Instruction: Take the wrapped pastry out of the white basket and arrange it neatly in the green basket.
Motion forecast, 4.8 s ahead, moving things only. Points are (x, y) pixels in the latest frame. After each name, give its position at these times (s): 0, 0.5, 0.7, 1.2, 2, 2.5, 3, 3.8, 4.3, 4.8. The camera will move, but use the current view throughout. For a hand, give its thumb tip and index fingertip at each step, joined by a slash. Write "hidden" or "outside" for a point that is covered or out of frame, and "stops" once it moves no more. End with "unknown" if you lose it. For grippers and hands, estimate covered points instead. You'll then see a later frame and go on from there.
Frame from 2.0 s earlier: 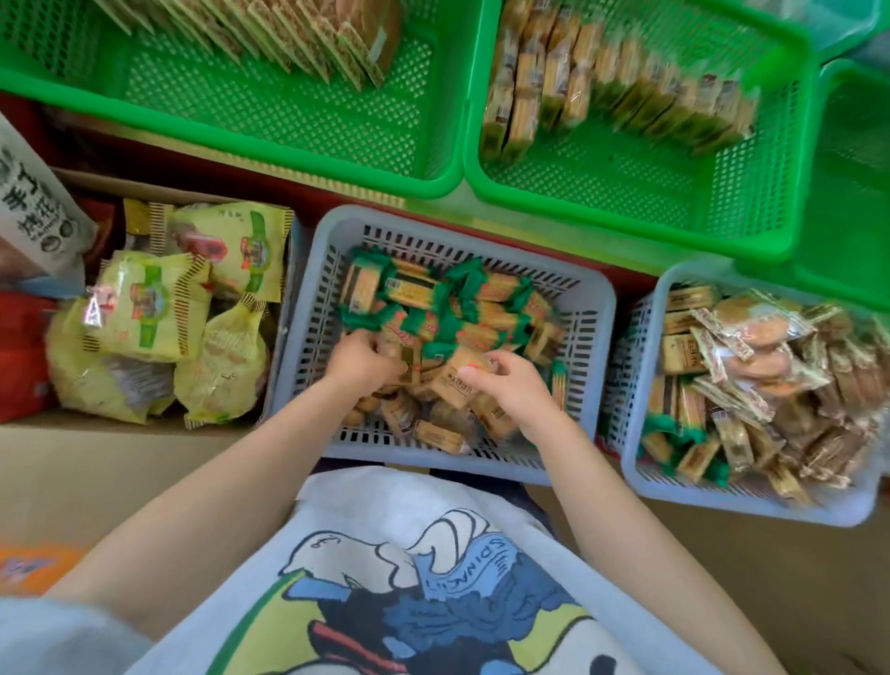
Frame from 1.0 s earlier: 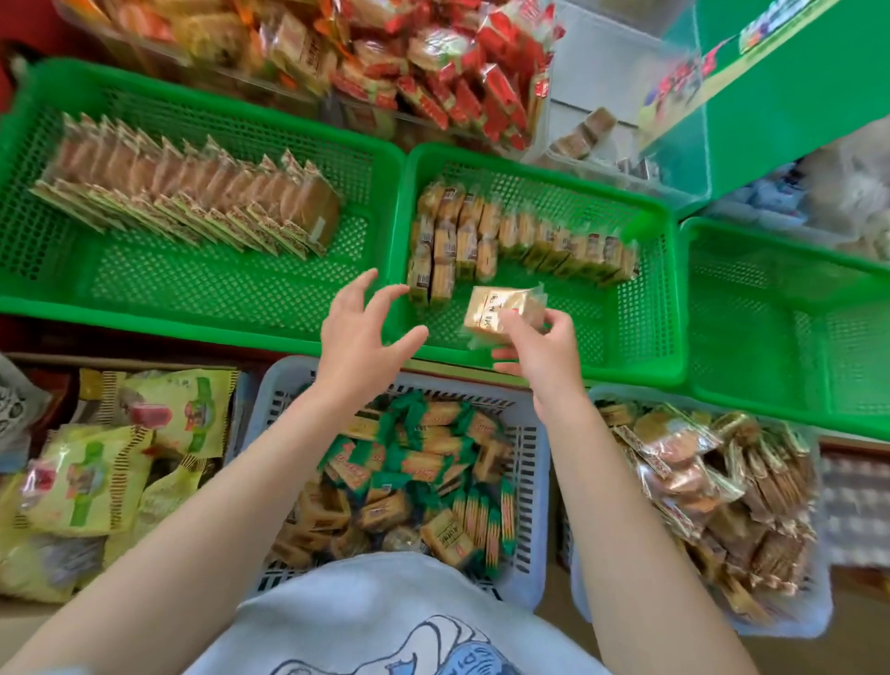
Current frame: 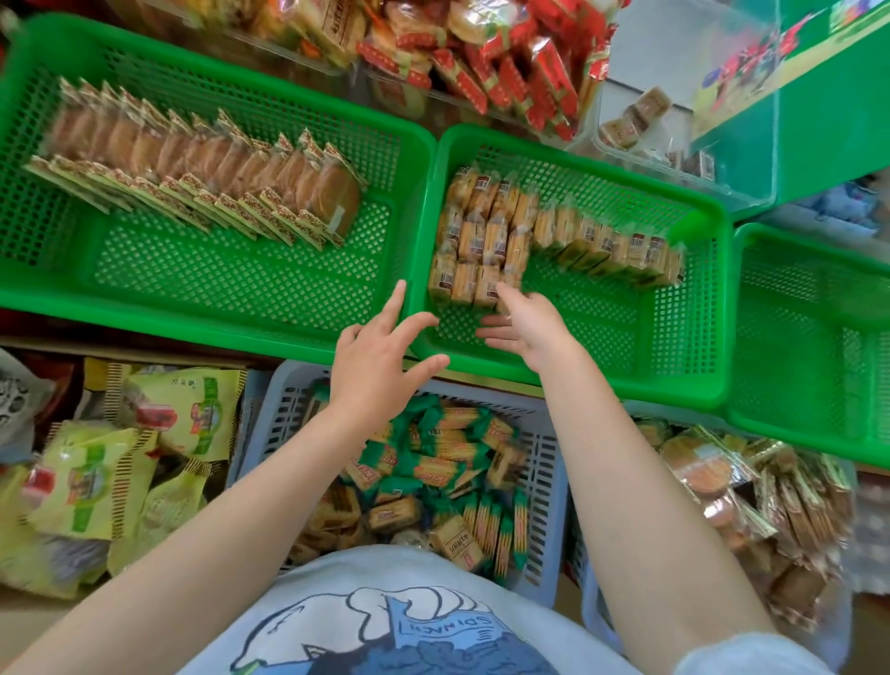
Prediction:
pair of clear-wrapped pastries: hidden (457, 569) (447, 542) (414, 536) (386, 541) (444, 449) (508, 328) (451, 328) stops
left hand: (445, 354)/(435, 323) (414, 436)/(412, 424) (397, 515)/(399, 506) (395, 526)/(382, 505) (340, 508)/(334, 501) (451, 418)/(449, 405) (416, 341)/(417, 294) (404, 338)/(411, 305) (318, 512)/(321, 510) (367, 537)/(363, 511)
right hand: (495, 281)/(523, 293) (475, 471)/(475, 473) (436, 554)/(462, 521) (412, 555)/(439, 509) (451, 523)/(442, 528) (470, 422)/(462, 398) (508, 323)/(535, 320) (470, 327)/(475, 342) (401, 514)/(407, 505) (396, 523)/(398, 510)

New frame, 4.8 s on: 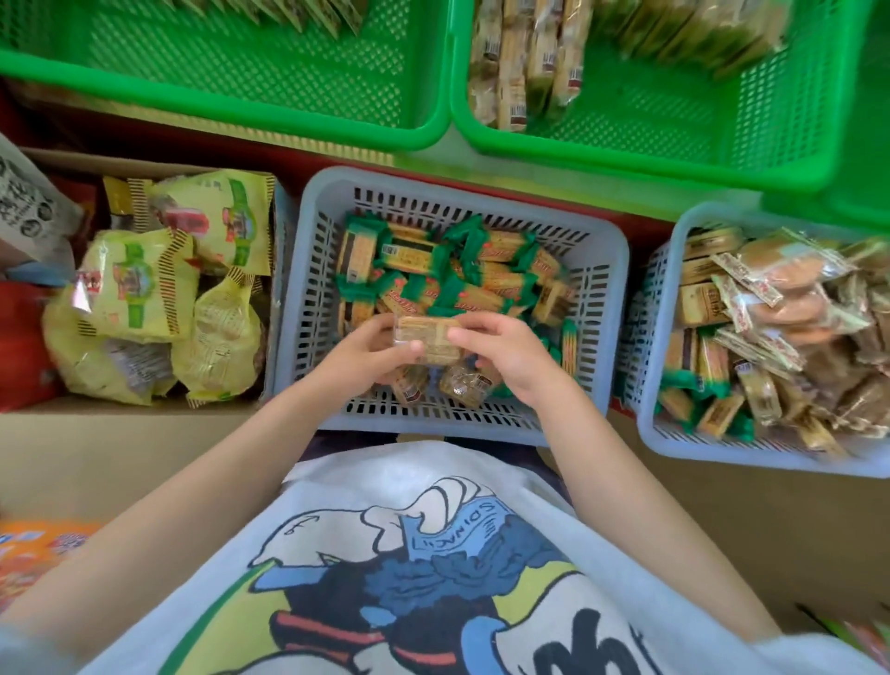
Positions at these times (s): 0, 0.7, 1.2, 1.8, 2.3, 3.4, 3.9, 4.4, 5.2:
pair of clear-wrapped pastries: (428, 340) (437, 350) (608, 154) (611, 77) (562, 112) stops
pair of clear-wrapped pastries: hidden hidden hidden hidden hidden (422, 361) (410, 374) (465, 353) (582, 124)
left hand: (420, 344)/(412, 327) (404, 346)/(392, 324) (650, 138)/(596, 116) (514, 139)/(466, 44) (514, 136)/(464, 39) (411, 177)/(408, 148) (376, 362)/(362, 333) (401, 335)/(386, 311) (516, 165)/(501, 126)
right hand: (448, 331)/(449, 323) (476, 352)/(494, 347) (689, 88)/(623, 117) (595, 72)/(641, 63) (547, 100)/(601, 97) (512, 201)/(513, 219) (387, 384)/(428, 360) (460, 350)/(456, 350) (620, 130)/(600, 129)

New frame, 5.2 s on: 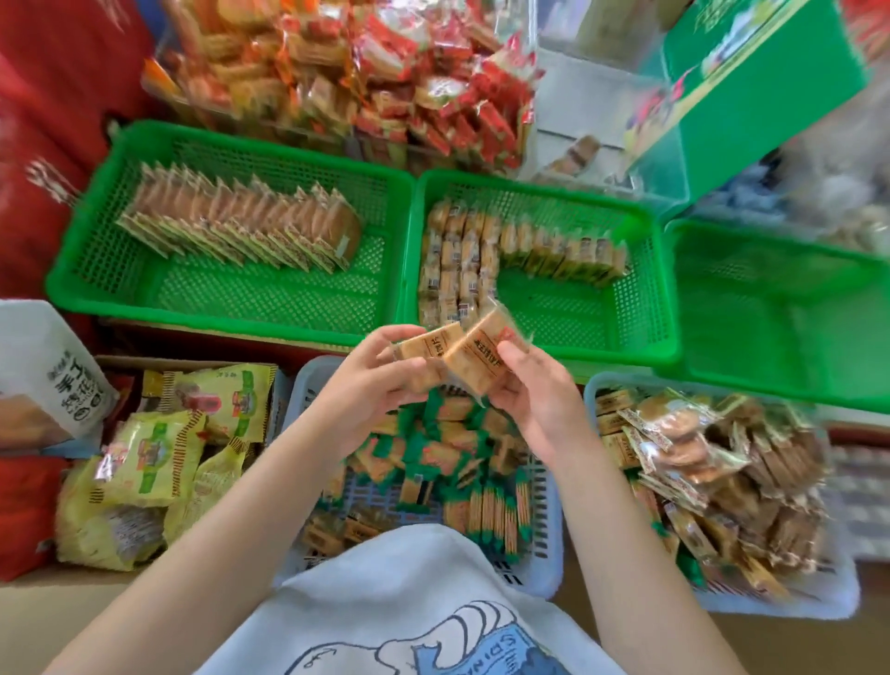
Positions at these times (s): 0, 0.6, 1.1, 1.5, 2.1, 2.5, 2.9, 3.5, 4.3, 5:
pair of clear-wrapped pastries: (463, 351) (517, 315) (519, 259) (518, 264) (515, 255) (518, 268) stops
green-edged cracker packs: hidden hidden hidden hidden hidden hidden (523, 498) (524, 480) (497, 507) (558, 457)
left hand: (434, 368)/(427, 342) (505, 297)/(468, 269) (483, 319)/(436, 266) (481, 322)/(437, 273) (481, 321)/(437, 272) (478, 322)/(440, 271) (426, 420)/(424, 414) (432, 480)/(429, 476) (417, 493)/(406, 495) (494, 430)/(482, 432)
right hand: (498, 345)/(489, 341) (516, 319)/(512, 315) (499, 254)/(531, 264) (504, 255)/(533, 271) (504, 241)/(512, 267) (516, 258)/(539, 278) (495, 419)/(495, 427) (521, 475)/(541, 448) (494, 525)/(506, 488) (560, 452)/(552, 440)

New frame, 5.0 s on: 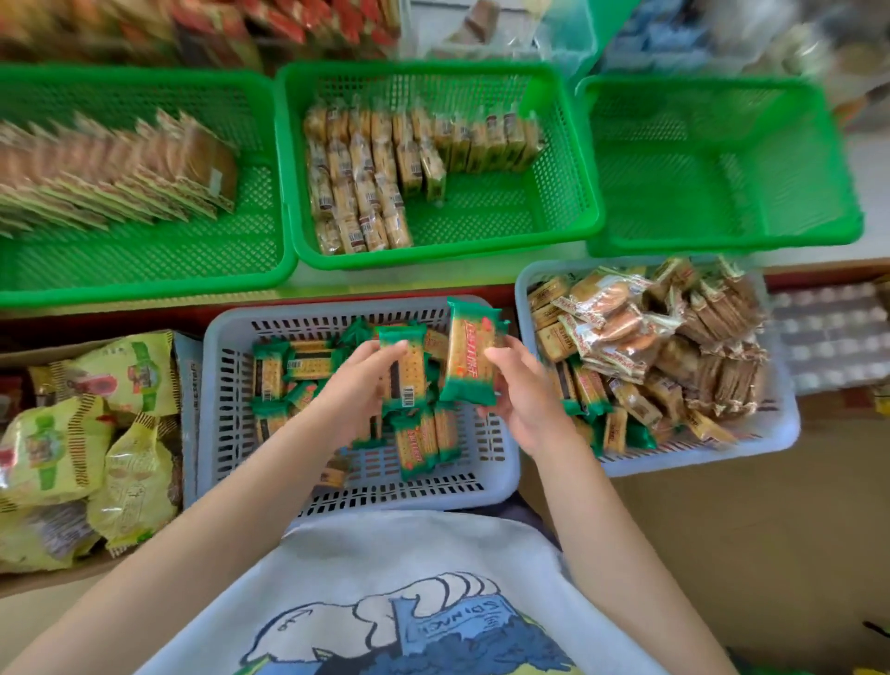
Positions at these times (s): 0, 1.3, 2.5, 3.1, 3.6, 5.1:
green-edged cracker packs: (471, 353) (674, 146) (610, 153) (622, 162) stops
left hand: (410, 342)/(403, 349) (639, 222)/(609, 199) (627, 240)/(606, 201) (599, 247)/(570, 234) (599, 246)/(570, 232) (390, 419)/(395, 419)
right hand: (481, 350)/(474, 340) (654, 141)/(664, 153) (617, 168)/(618, 169) (635, 239)/(634, 242) (656, 245)/(634, 231) (409, 390)/(422, 336)

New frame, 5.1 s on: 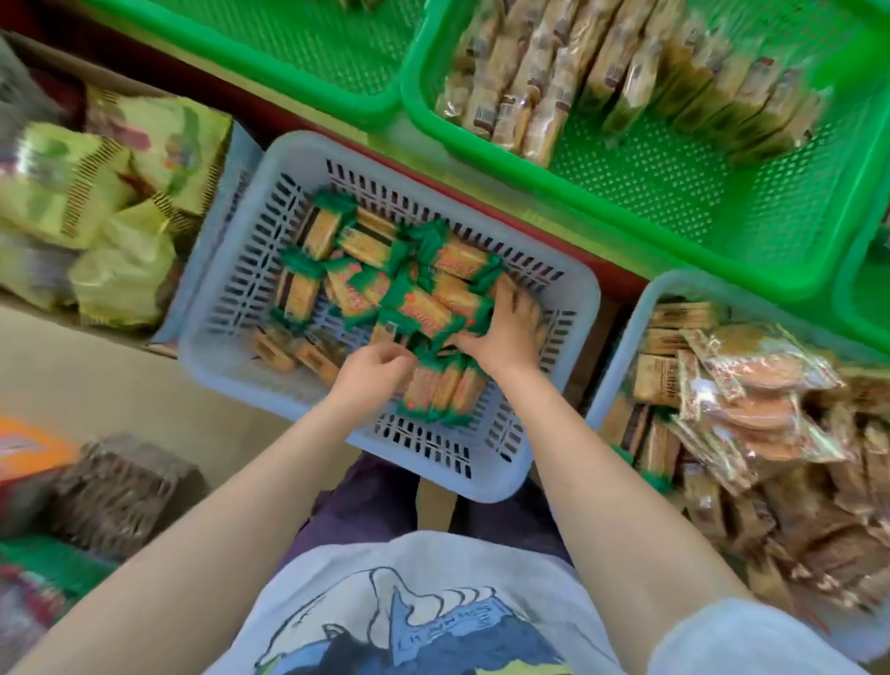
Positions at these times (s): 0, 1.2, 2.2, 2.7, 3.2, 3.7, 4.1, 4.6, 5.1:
green-edged cracker packs: (473, 317) (457, 273) outside outside outside outside outside outside outside
clear-wrapped pastry: hidden (557, 315) (557, 315) (557, 315) (557, 315) (557, 315) (557, 315) (557, 315) (512, 335)
left hand: (412, 352)/(417, 355) (463, 231)/(467, 244) outside outside outside outside (861, 219)/outside outside/(878, 257) (439, 328)/(428, 291)
right hand: (449, 333)/(497, 283) (443, 271)/(442, 229) outside outside outside outside outside outside (518, 344)/(525, 304)

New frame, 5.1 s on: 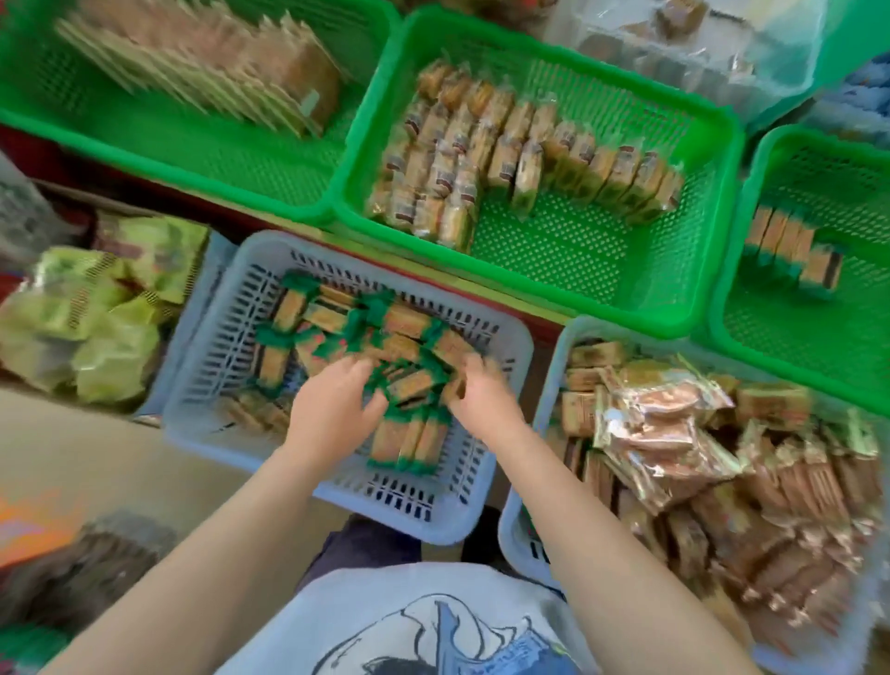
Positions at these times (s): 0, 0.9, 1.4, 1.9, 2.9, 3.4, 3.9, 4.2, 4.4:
green-edged cracker packs: (421, 443) (421, 443) (433, 438) (491, 361) outside (860, 264) (858, 260) (821, 259) (823, 259)
clear-wrapped pastry: (456, 385) (326, 388) (318, 414) (385, 331) (748, 258) stops
left hand: (381, 384)/(372, 352) (345, 400)/(323, 391) (317, 422)/(313, 412) (385, 338)/(386, 331) (778, 259)/(740, 251) (777, 268)/(732, 254) (778, 271)/(737, 256) stops
right hand: (458, 392)/(464, 356) (399, 384)/(422, 384) (414, 428)/(464, 414) (507, 361)/(478, 359) (888, 280)/outside (861, 260)/(863, 272) (854, 258)/(861, 266) (834, 249)/(835, 262) (833, 250)/(832, 261)

